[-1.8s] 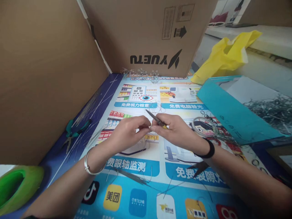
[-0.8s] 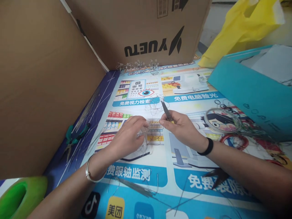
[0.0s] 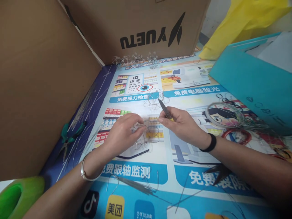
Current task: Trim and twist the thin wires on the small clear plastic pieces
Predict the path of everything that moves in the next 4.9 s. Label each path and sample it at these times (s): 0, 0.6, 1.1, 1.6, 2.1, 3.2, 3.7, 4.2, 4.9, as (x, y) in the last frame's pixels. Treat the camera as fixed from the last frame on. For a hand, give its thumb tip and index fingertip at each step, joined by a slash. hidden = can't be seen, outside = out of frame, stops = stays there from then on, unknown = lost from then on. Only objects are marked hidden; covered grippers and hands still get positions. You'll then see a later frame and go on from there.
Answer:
yellow-handled needle-nose pliers: (168, 114) (168, 115) (167, 118) (165, 123) (166, 125) (165, 119) (162, 127) (161, 130) (162, 127)
looped thin silver wire frame: (144, 135) (144, 135) (146, 140) (150, 144) (152, 146) (151, 145) (153, 148) (154, 149) (151, 149)
left hand: (143, 127)/(143, 124) (141, 126)/(142, 125) (141, 126)/(142, 128) (142, 127)/(144, 129) (142, 129)/(143, 133) (140, 124)/(143, 127) (142, 127)/(146, 128) (145, 130)/(148, 132) (143, 129)/(145, 134)
right hand: (159, 119)/(162, 120) (159, 119)/(162, 121) (158, 122)/(160, 123) (156, 127)/(161, 129) (155, 128)/(159, 130) (157, 128)/(159, 129) (157, 134)/(161, 136) (157, 134)/(163, 137) (157, 133)/(161, 137)

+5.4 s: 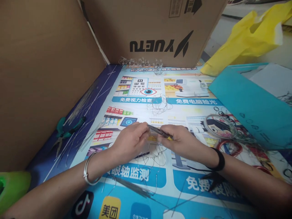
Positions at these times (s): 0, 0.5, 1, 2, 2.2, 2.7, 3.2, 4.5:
yellow-handled needle-nose pliers: (164, 134) (161, 144) (163, 138) (166, 131) (165, 135) (167, 133) (163, 141) (164, 129)
left hand: (146, 133)/(149, 136) (147, 132)/(146, 138) (146, 133)/(146, 136) (151, 131)/(149, 137) (151, 130)/(148, 136) (150, 130)/(147, 136) (150, 131)/(147, 137) (150, 142)/(151, 142)
right hand: (160, 138)/(163, 141) (160, 143)/(158, 146) (158, 140)/(160, 142) (157, 134)/(159, 136) (157, 137)/(157, 136) (158, 136)/(159, 136) (160, 139)/(157, 142) (156, 140)/(158, 140)

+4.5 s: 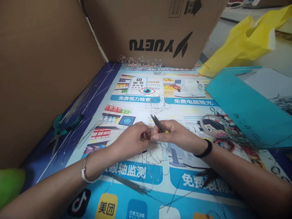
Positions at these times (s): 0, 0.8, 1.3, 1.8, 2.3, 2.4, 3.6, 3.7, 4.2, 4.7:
yellow-handled needle-nose pliers: (162, 127) (162, 128) (163, 128) (163, 128) (163, 129) (163, 129) (162, 134) (162, 131) (162, 127) (165, 133)
left hand: (148, 140)/(149, 140) (148, 138)/(152, 140) (148, 137)/(152, 139) (149, 139)/(154, 141) (152, 140)/(152, 143) (150, 139)/(152, 142) (145, 135)/(148, 138) stops
right hand: (153, 138)/(156, 138) (154, 138)/(156, 138) (155, 137)/(157, 138) (155, 137)/(158, 139) (155, 139)/(157, 140) (155, 138)/(157, 139) (154, 135)/(150, 135) (153, 135)/(153, 135) (155, 130)/(159, 132) (156, 135)/(157, 138)

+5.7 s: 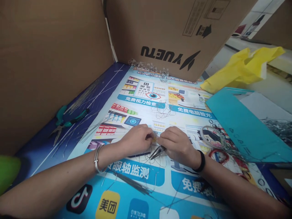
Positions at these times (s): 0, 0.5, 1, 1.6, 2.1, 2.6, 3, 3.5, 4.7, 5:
yellow-handled needle-nose pliers: (161, 149) (167, 138) (167, 135) (167, 136) (171, 135) (162, 145) (161, 143) (161, 142) (165, 141) (167, 137)
left hand: (150, 138)/(153, 141) (150, 139)/(152, 142) (153, 138)/(156, 138) (155, 137)/(157, 137) (150, 135)/(151, 137) stops
right hand: (164, 141)/(158, 143) (162, 138)/(160, 139) (160, 137)/(162, 138) (159, 138)/(158, 136) (164, 141)/(166, 135) (163, 147)/(166, 145) (164, 146)/(166, 146) (164, 145)/(166, 145) (161, 143)/(167, 148) (162, 143)/(166, 143)

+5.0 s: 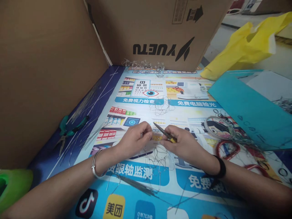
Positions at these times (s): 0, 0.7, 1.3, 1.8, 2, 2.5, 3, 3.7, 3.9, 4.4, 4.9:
yellow-handled needle-nose pliers: (167, 134) (169, 135) (168, 135) (168, 136) (168, 136) (167, 137) (163, 139) (165, 142) stops
right hand: (163, 141)/(167, 140) (164, 138)/(163, 141) (164, 138)/(163, 140) (164, 138)/(165, 141) (164, 139)/(165, 141) (164, 138)/(167, 142) (164, 141)/(160, 139) (170, 144)/(171, 144) (171, 143)/(171, 143) (175, 143)/(170, 142) (174, 143)/(170, 143)

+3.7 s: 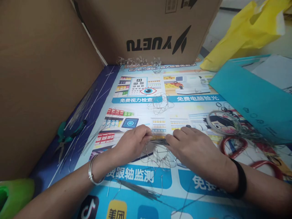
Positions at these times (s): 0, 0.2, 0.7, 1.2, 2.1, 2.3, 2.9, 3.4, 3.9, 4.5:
left hand: (149, 136)/(149, 138) (150, 137)/(151, 138) (151, 138)/(151, 140) (151, 139)/(151, 141) (152, 137)/(152, 141) (151, 137)/(152, 140) (152, 137)/(152, 141) (150, 136)/(152, 138) (151, 137)/(152, 140) (150, 140)/(153, 144)

